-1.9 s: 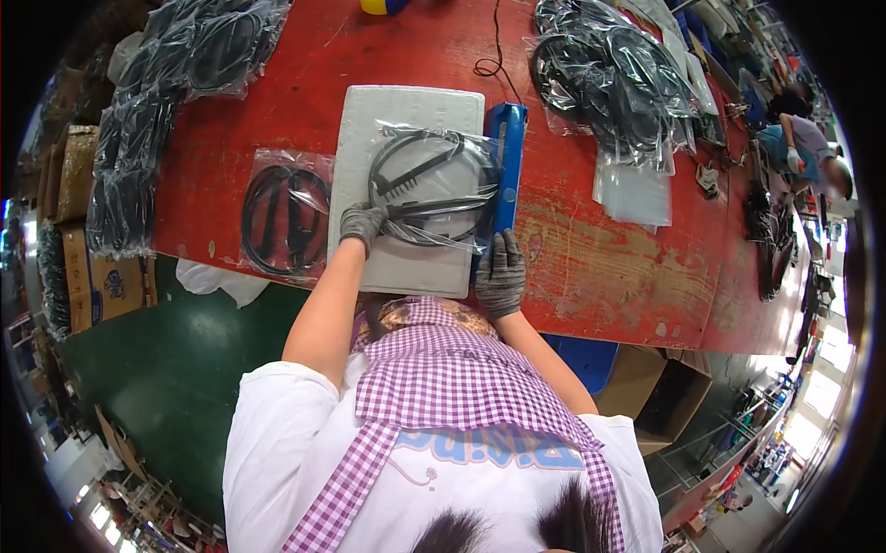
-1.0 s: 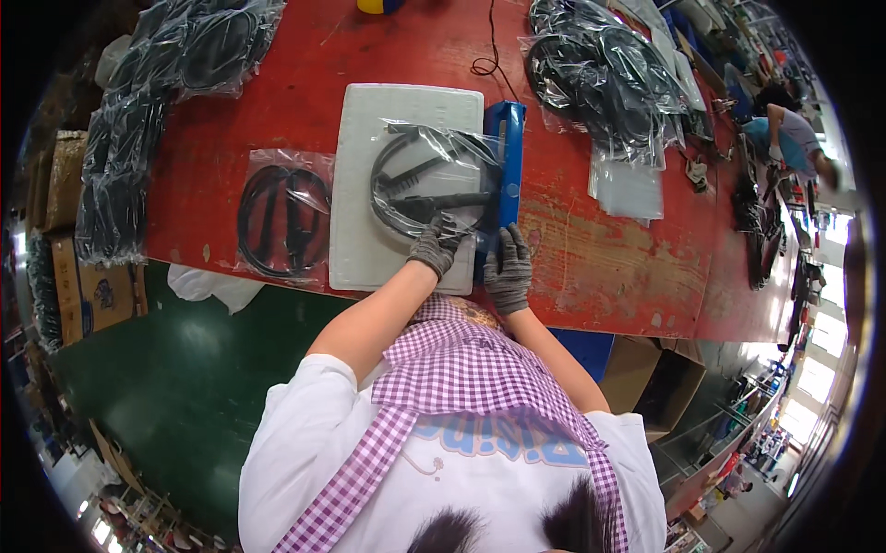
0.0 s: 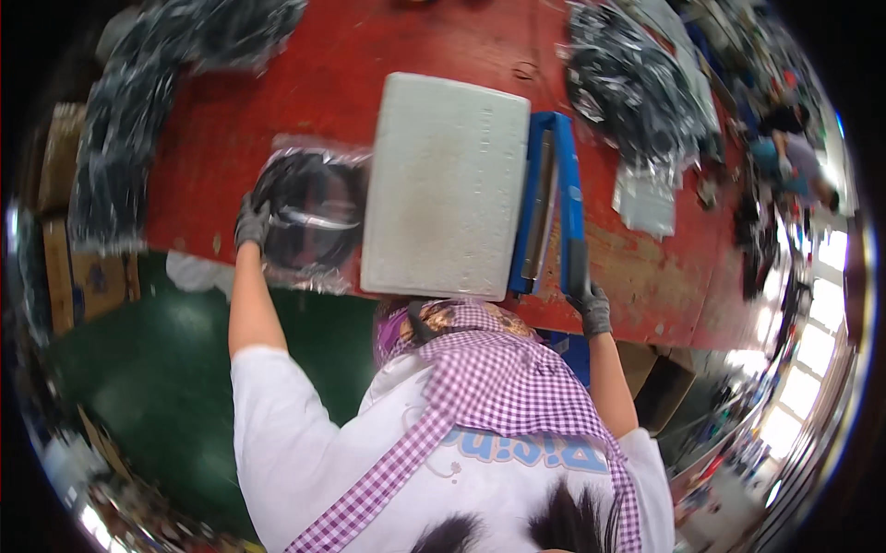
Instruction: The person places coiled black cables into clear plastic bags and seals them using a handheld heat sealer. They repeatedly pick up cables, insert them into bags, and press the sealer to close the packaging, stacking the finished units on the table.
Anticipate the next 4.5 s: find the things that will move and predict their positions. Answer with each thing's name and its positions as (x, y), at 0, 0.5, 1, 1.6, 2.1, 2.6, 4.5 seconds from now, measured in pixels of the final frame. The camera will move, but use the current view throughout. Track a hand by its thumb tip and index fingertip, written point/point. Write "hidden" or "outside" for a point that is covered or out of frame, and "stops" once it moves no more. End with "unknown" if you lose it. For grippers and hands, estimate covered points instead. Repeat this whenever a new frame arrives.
bagged black cable: hidden hidden hidden hidden (672, 89) (672, 89) (623, 158)
bagged black cable: hidden hidden (665, 129) (668, 112) (610, 208) (599, 256) (599, 256)
left hand: (263, 204)/(245, 193) (675, 446)/(665, 451) (761, 325)/(749, 332) (573, 344)/(564, 317) (555, 307)/(550, 281) (426, 299)/(418, 282) (398, 278)/(398, 266)
right hand: (577, 283)/(577, 278) (621, 205)/(604, 207) (638, 148)/(625, 139) (647, 125)/(632, 126) (600, 242)/(590, 238) (638, 170)/(626, 174) (660, 164)/(664, 163)

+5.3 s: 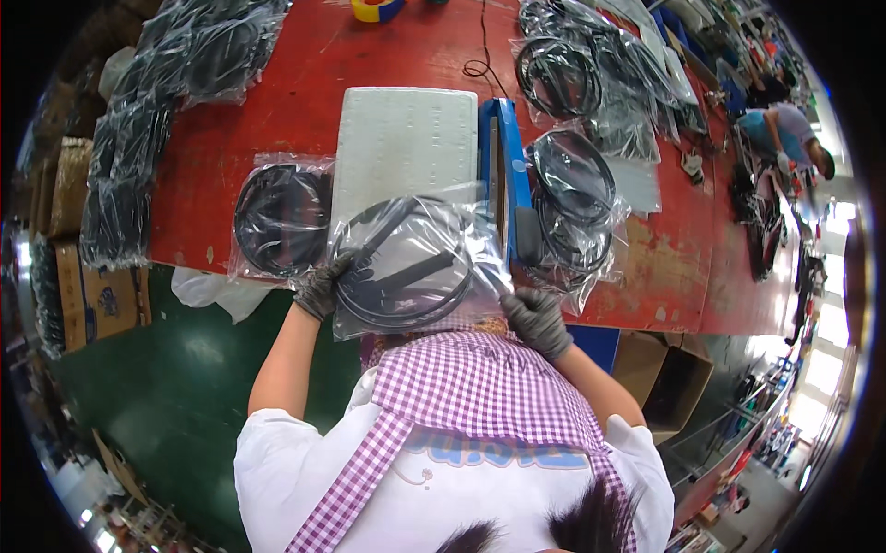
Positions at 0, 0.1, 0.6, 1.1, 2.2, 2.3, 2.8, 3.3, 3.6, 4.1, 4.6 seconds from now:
bagged black cable: (408, 263) (420, 258) (443, 184) (425, 183) (423, 183) (421, 184) (425, 185) (312, 197) (283, 211) (276, 219) (275, 215)
bagged black cable: (570, 174) (570, 174) (570, 174) (570, 174) (570, 174) (570, 174) (570, 175) (573, 175) (584, 180) (567, 167) (595, 109)
left hand: (350, 254)/(363, 252) (363, 245)/(374, 243) (387, 175)/(386, 168) (381, 174)/(379, 171) (365, 187)/(378, 195) (368, 188)/(379, 194) (382, 198)/(388, 198) (294, 240)/(295, 234) (292, 253)/(290, 250) (283, 273)/(288, 283) (419, 208)/(466, 232)
right hand: (509, 294)/(510, 310) (507, 301)/(508, 318) (522, 242)/(522, 244) (491, 247)/(508, 218) (489, 248)/(501, 225) (489, 247)/(501, 224) (591, 222)/(593, 221) (586, 235)/(575, 241) (595, 237)/(593, 243) (593, 204)/(588, 213) (673, 99)/(642, 104)

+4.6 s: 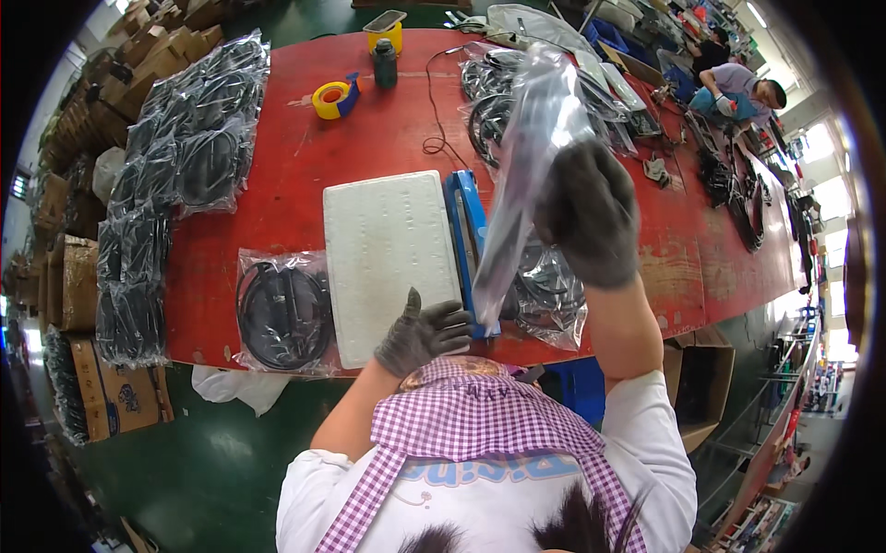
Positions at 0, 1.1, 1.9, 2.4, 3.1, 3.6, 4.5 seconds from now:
bagged black cable: (529, 173) (415, 269) (408, 264) (408, 262) (384, 270) (285, 316) (274, 318)
bagged black cable: (543, 288) (543, 288) (543, 288) (543, 288) (558, 265) (571, 248) (408, 328)
left hand: (404, 292)/(450, 304) (378, 243)/(377, 245) (400, 316)/(405, 318) (418, 295)/(423, 296) (366, 301)/(365, 298) (240, 314)/(232, 313) (357, 331)/(369, 326)
right hand: (571, 156)/(548, 170) (495, 293)/(505, 263) (479, 311)/(482, 287) (478, 311)/(482, 287) (599, 292)/(588, 290) (627, 247)/(629, 259) (489, 355)/(494, 360)

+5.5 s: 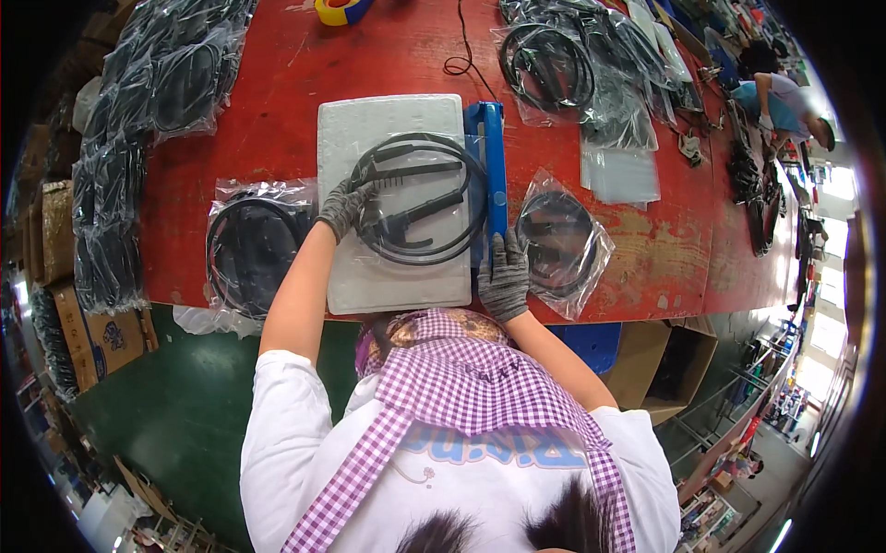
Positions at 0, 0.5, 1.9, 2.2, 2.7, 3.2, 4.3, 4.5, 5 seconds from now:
bagged black cable: (418, 198) (418, 196) (410, 269) (299, 275) (266, 260) (206, 242) (147, 174) stops
left hand: (371, 184)/(372, 181) (377, 216)/(361, 217) (411, 310)/(407, 301) (329, 325)/(320, 311) (292, 311)/(295, 321) (233, 284)/(241, 273) (311, 299)/(310, 292) (363, 303)/(361, 288) (434, 323)/(426, 310)
right hand: (490, 264)/(501, 237) (491, 264)/(500, 239) (455, 257)/(454, 250) (353, 249)/(352, 250) (290, 202)/(311, 186) (219, 186)/(236, 185) (426, 324)/(430, 334) (535, 319)/(523, 328) (559, 289)/(548, 297)

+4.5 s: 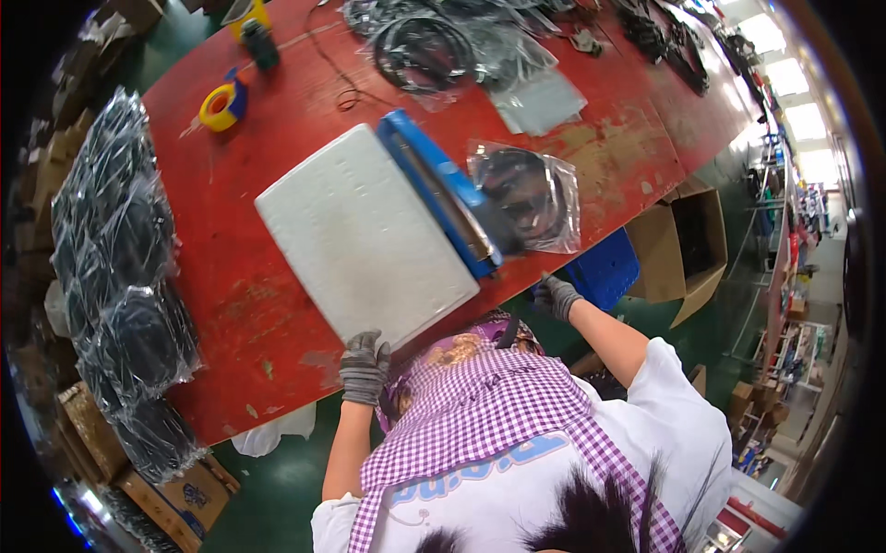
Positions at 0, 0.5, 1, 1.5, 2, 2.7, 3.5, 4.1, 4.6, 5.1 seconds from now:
blue heat sealer: (443, 191) (443, 191) (443, 191) (443, 191) (443, 191) (428, 180) (428, 179) (432, 187) (447, 192) (447, 192)
bagged black cable: (523, 198) (525, 193) (660, 108) (447, 335) (412, 229) (376, 229) (373, 229) (378, 231) (272, 332) (276, 336)
bagged black cable: (422, 57) (422, 57) (422, 57) (422, 57) (422, 57) (422, 57) (422, 57) (422, 57) (413, 58) (415, 19)
left hand: (385, 345)/(376, 334) (455, 325)/(442, 319) (499, 269)/(499, 266) (379, 367)/(379, 347) (357, 239)/(356, 237) (328, 241)/(324, 251) (346, 274)/(349, 272) (362, 275)/(364, 271) (294, 373)/(290, 369) (311, 373)/(314, 371)
right hand: (541, 268)/(536, 283) (546, 231)/(541, 243) (611, 168)/(611, 188) (527, 277)/(543, 297) (498, 233)/(506, 248) (466, 252)/(456, 221) (465, 250)/(456, 228) (463, 200)/(458, 182) (427, 103)/(433, 113) (424, 3)/(425, 2)

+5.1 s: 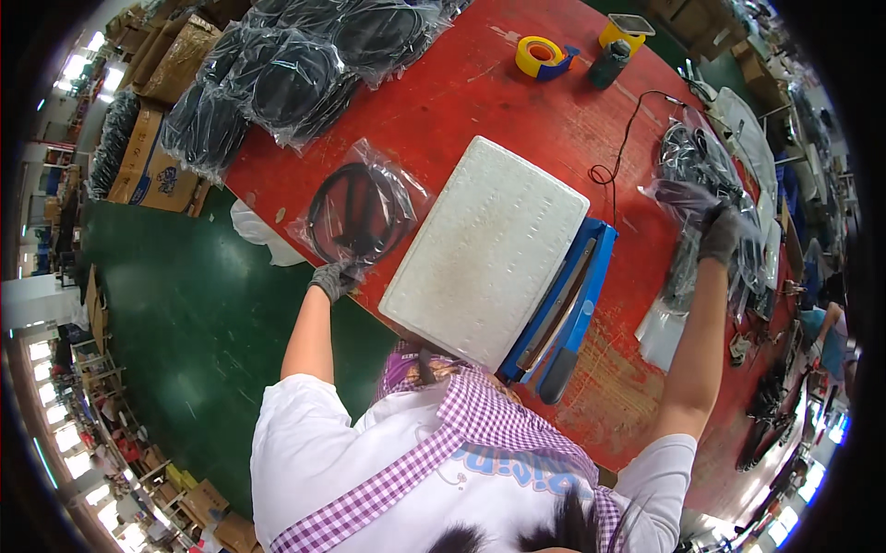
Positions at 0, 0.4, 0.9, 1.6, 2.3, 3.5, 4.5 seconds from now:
bagged black cable: (696, 202) (611, 262) (483, 344) (505, 278) (504, 281) (365, 224) (371, 205)
left hand: (340, 259)/(342, 260) (447, 283)/(490, 302) (432, 276)/(438, 272) (473, 225)/(474, 222) (474, 309)/(474, 308) (330, 206)/(334, 203) (491, 318)/(498, 289)
right hand: (714, 205)/(715, 205) (744, 294)/(726, 313) (520, 405)/(512, 410) (524, 355)/(559, 333) (522, 359)/(538, 343) (583, 367)/(585, 360) (657, 194)/(644, 192)

